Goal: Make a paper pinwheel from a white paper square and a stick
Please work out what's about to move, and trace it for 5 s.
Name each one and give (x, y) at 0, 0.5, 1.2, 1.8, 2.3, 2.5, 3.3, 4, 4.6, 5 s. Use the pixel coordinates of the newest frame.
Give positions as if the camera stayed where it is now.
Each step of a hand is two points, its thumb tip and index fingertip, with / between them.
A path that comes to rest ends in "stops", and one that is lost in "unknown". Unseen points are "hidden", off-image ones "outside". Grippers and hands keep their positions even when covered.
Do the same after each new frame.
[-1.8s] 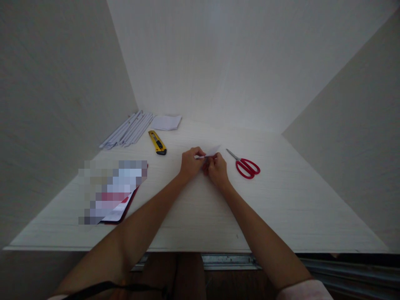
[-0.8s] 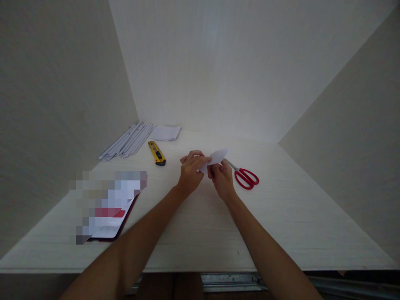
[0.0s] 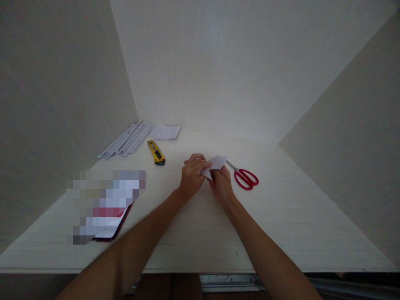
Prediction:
white paper pinwheel: (214, 164) (213, 165) (211, 161) (207, 155) (209, 155) (208, 155) (212, 164) (213, 162) (214, 160) (214, 158)
left hand: (203, 167)/(214, 166) (204, 168)/(213, 166) (206, 165)/(210, 161) (207, 160)/(204, 158) (208, 160)/(205, 158) (207, 159)/(205, 158) (211, 162)/(210, 161) (206, 163)/(207, 149) (213, 163)/(207, 157) (210, 161)/(211, 159)
right hand: (211, 165)/(214, 165) (211, 166)/(214, 166) (211, 163)/(213, 164) (210, 161)/(212, 161) (209, 161)/(211, 162) (209, 163)/(213, 161) (220, 162)/(217, 159) (224, 159)/(223, 155) (222, 160)/(221, 156) (220, 160)/(221, 155)

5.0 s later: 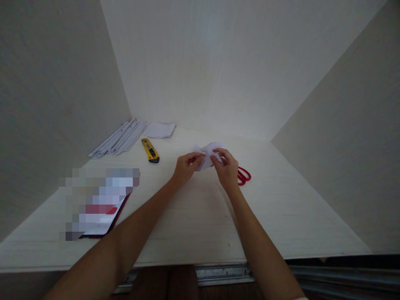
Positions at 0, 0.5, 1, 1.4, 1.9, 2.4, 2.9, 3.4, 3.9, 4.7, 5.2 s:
left hand: (203, 157)/(204, 156) (204, 158)/(201, 153) (203, 156)/(199, 154) (203, 157)/(194, 146) (203, 157)/(202, 153) (204, 158)/(202, 154) (203, 157)/(202, 154) (204, 160)/(203, 157) (199, 156)/(196, 155) (206, 160)/(199, 147) (209, 163)/(200, 148)
right hand: (213, 157)/(213, 151) (210, 159)/(212, 154) (209, 160)/(208, 159) (210, 159)/(209, 156) (209, 159)/(208, 156) (209, 159)/(208, 156) (208, 159)/(207, 156) (206, 161)/(203, 158) (220, 166)/(216, 165) (213, 160)/(212, 156) (211, 159)/(210, 157)

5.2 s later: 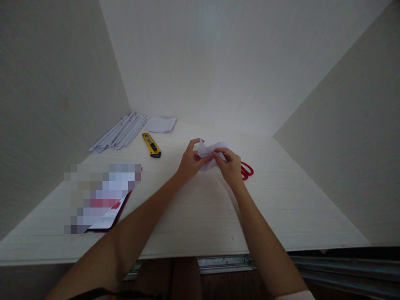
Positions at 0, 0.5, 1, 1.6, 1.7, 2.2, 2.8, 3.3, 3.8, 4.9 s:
left hand: (212, 158)/(203, 143) (211, 159)/(207, 152) (211, 156)/(209, 153) (211, 155)/(207, 154) (211, 155)/(207, 154) (211, 155)/(206, 154) (212, 154)/(207, 152) (211, 155)/(207, 151) (206, 153)/(206, 151) (212, 155)/(200, 144)
right hand: (214, 154)/(213, 152) (217, 152)/(216, 152) (216, 152)/(215, 151) (214, 154)/(213, 152) (214, 154)/(213, 152) (215, 153)/(215, 152) (214, 154)/(214, 153) (213, 154)/(214, 153) (218, 152)/(217, 148) (214, 153)/(223, 151)

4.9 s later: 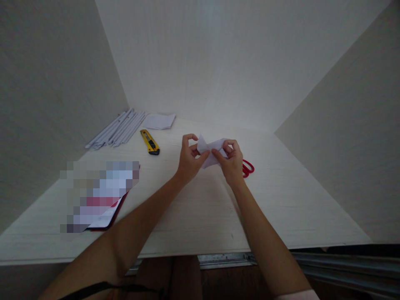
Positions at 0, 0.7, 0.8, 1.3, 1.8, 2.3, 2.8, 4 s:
left hand: (212, 152)/(199, 140) (211, 152)/(210, 149) (212, 152)/(210, 149) (208, 151)/(207, 152) (209, 152)/(208, 152) (210, 153)/(208, 155) (211, 153)/(210, 156) (206, 150)/(206, 151)
right hand: (214, 150)/(223, 148) (214, 151)/(227, 144) (214, 151)/(227, 143) (221, 148)/(217, 148) (220, 152)/(213, 151) (215, 153)/(214, 153) (214, 153)/(215, 152) (214, 165)/(212, 162)

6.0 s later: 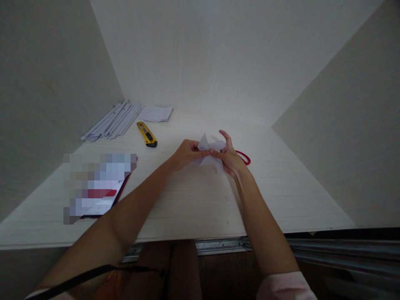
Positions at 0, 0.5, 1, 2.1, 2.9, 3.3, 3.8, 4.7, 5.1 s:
white paper pinwheel: (211, 151) (211, 150) (210, 151) (220, 152) (220, 156) (219, 158) (220, 157) (213, 148) (213, 148)
left hand: (211, 153)/(212, 152) (211, 151)/(210, 152) (211, 152)/(211, 151) (203, 151)/(215, 148) (202, 161)/(220, 152) (202, 161)/(219, 154) (208, 159)/(218, 153) (210, 147)/(210, 149) (209, 147)/(210, 148)

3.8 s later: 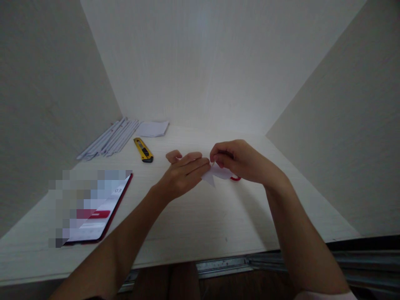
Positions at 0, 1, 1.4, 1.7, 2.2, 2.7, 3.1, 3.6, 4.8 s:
white paper pinwheel: (214, 172) (208, 161) (208, 162) (207, 160) (205, 161) (206, 162) (206, 161) (210, 163) (227, 187)
left hand: (203, 174)/(212, 167) (205, 161)/(205, 162) (204, 161)/(205, 161) (203, 161)/(203, 161) (202, 161)/(202, 163) (203, 161)/(202, 162) (203, 160)/(203, 160) (206, 160)/(206, 160) (208, 196)/(224, 181)
right hand: (219, 158)/(213, 165) (208, 160)/(211, 160) (209, 165)/(212, 166) (211, 161)/(207, 162) (206, 161)/(201, 161) (206, 161)/(203, 163) (205, 162)/(201, 160) (212, 158)/(207, 153) (234, 167)/(229, 171)

